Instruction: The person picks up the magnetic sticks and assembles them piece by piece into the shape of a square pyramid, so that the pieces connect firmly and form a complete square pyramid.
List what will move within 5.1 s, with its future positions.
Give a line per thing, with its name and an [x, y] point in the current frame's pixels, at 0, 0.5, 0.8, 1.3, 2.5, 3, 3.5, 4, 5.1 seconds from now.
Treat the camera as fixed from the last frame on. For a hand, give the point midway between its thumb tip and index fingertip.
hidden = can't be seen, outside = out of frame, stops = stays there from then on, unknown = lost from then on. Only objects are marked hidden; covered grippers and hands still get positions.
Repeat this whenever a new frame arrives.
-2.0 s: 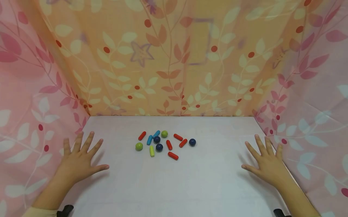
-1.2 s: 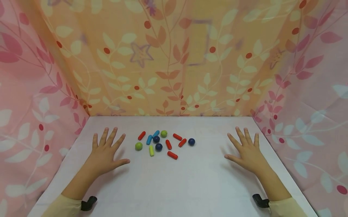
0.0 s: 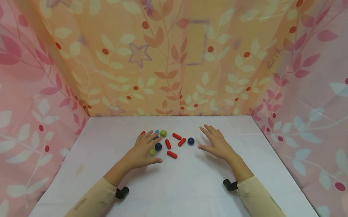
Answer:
red magnetic stick: [172, 154] [172, 154] [172, 154] [172, 155] [182, 150] [186, 152] [185, 152] [186, 151] [190, 151]
dark blue magnetic ball: [191, 141] [191, 141] [191, 141] [191, 141] [194, 148] [194, 151] [195, 151] [195, 151] [200, 151]
dark blue magnetic ball: [158, 146] [158, 146] [158, 146] [158, 146] [158, 146] [158, 146] [158, 146] [158, 145] [165, 144]
left hand: [161, 150] [172, 151] [174, 153] [173, 156] [182, 153] [187, 153] [181, 149] [160, 144] [166, 147]
right hand: [199, 138] [192, 137] [190, 137] [190, 140] [193, 149] [193, 152] [193, 152] [194, 152] [198, 153]

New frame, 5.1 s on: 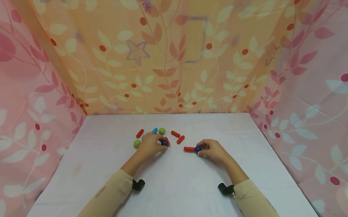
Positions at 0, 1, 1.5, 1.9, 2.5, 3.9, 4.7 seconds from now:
red magnetic stick: [189, 149] [190, 150] [190, 150] [189, 151] [192, 150] [199, 146] [198, 149]
dark blue magnetic ball: [198, 149] [199, 150] [200, 153] [200, 154] [202, 155] [205, 155] [202, 156]
dark blue magnetic ball: [164, 142] [182, 148] [182, 148] [182, 149] [185, 148] [194, 141] [195, 141]
red magnetic stick: [181, 140] [181, 140] [181, 140] [181, 140] [181, 140] [182, 141] [187, 142]
left hand: [165, 145] [182, 151] [182, 151] [182, 150] [182, 146] [180, 143] [185, 143]
right hand: [196, 150] [198, 151] [191, 148] [188, 151] [191, 151] [198, 147] [197, 148]

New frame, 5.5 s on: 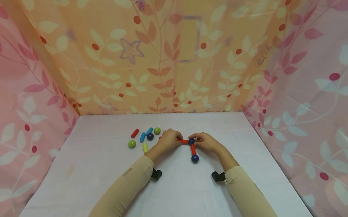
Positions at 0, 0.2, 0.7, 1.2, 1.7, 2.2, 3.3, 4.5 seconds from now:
dark blue magnetic ball: [195, 159] [194, 160] [190, 161] [189, 162] stops
dark blue magnetic ball: [191, 142] [192, 142] [192, 144] [193, 145] [192, 145] [193, 146] [193, 146] [194, 149]
dark blue magnetic ball: [150, 136] [150, 136] [150, 136] [150, 136] [150, 136] [149, 136] [170, 137] [177, 141]
left hand: [181, 143] [181, 143] [172, 138] [152, 134] [150, 137] [150, 137] [170, 139] [177, 142]

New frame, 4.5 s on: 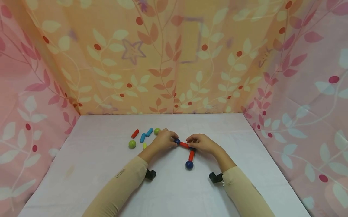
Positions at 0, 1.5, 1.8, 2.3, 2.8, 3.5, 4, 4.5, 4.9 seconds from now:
red magnetic stick: [191, 156] [190, 159] [189, 159] [189, 159] [187, 158] [186, 159] [186, 159] stops
dark blue magnetic ball: [189, 165] [182, 165] [182, 164] [181, 163] [179, 161] [177, 161] [177, 162] stops
dark blue magnetic ball: [194, 149] [197, 155] [196, 155] [196, 155] [195, 156] [194, 157] [195, 156] [194, 157] [193, 159]
red magnetic stick: [185, 145] [190, 146] [190, 146] [190, 146] [191, 145] [191, 147] [191, 149] stops
dark blue magnetic ball: [177, 142] [186, 141] stops
red magnetic stick: [172, 134] [172, 134] [171, 134] [171, 134] [174, 136] [180, 141] stops
left hand: [177, 143] [171, 134] [170, 135] [170, 136] [172, 138] [177, 143] stops

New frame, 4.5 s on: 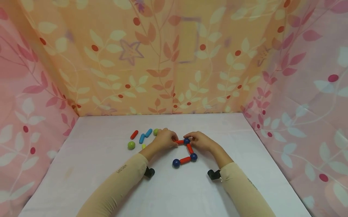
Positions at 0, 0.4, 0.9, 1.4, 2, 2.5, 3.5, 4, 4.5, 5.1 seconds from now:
red magnetic stick: [185, 160] [183, 161] [182, 164] [179, 165] stops
dark blue magnetic ball: [176, 163] [174, 164] [171, 164] [169, 163] stops
dark blue magnetic ball: [194, 157] [192, 159] [191, 163] [188, 167] stops
red magnetic stick: [190, 149] [189, 151] [190, 154] [190, 157] stops
dark blue magnetic ball: [186, 142] [187, 142] [189, 146] [191, 149] [191, 149] stops
lime green magnetic ball: [131, 145] [131, 145] [131, 145] [131, 145] [131, 145] [131, 144] [156, 136] [170, 139] [174, 144] [174, 144]
left hand: [177, 145] [177, 145] [174, 142] [153, 137] [132, 143] [130, 145] [156, 137] [170, 141] [174, 146] [174, 146]
right hand: [187, 141] [186, 143] [188, 146] [190, 149] [190, 150] [189, 151] [190, 152] [190, 151] [190, 151] [186, 147]

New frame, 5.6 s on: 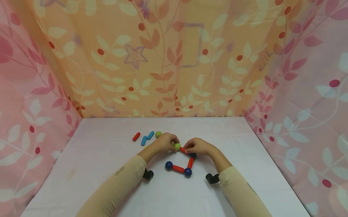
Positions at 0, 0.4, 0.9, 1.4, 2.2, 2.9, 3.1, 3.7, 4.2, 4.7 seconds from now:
red magnetic stick: [178, 169] [178, 167] [178, 164] stops
dark blue magnetic ball: [169, 166] [169, 163] [170, 158] [171, 154] [172, 154] [172, 154] [172, 154] [172, 154] [172, 154] [169, 156]
red magnetic stick: [184, 151] [185, 149] [189, 149] [193, 149] [193, 150] [193, 150] [193, 150] [193, 150] [192, 150] [191, 150]
lime green magnetic ball: [177, 146] [179, 145] [185, 144] [189, 143] [189, 144] [189, 144] [190, 144] [190, 144] [188, 144] [187, 144]
red magnetic stick: [164, 145] [164, 145] [164, 145] [163, 144] [165, 144] [171, 143] [177, 143] [183, 145] [182, 147] [180, 149]
left hand: [177, 149] [174, 142] [162, 141] [164, 146] [162, 147] [169, 145] [174, 145] [180, 148] [180, 149] [176, 154]
right hand: [184, 152] [185, 151] [190, 151] [193, 151] [193, 153] [194, 152] [194, 152] [194, 152] stops

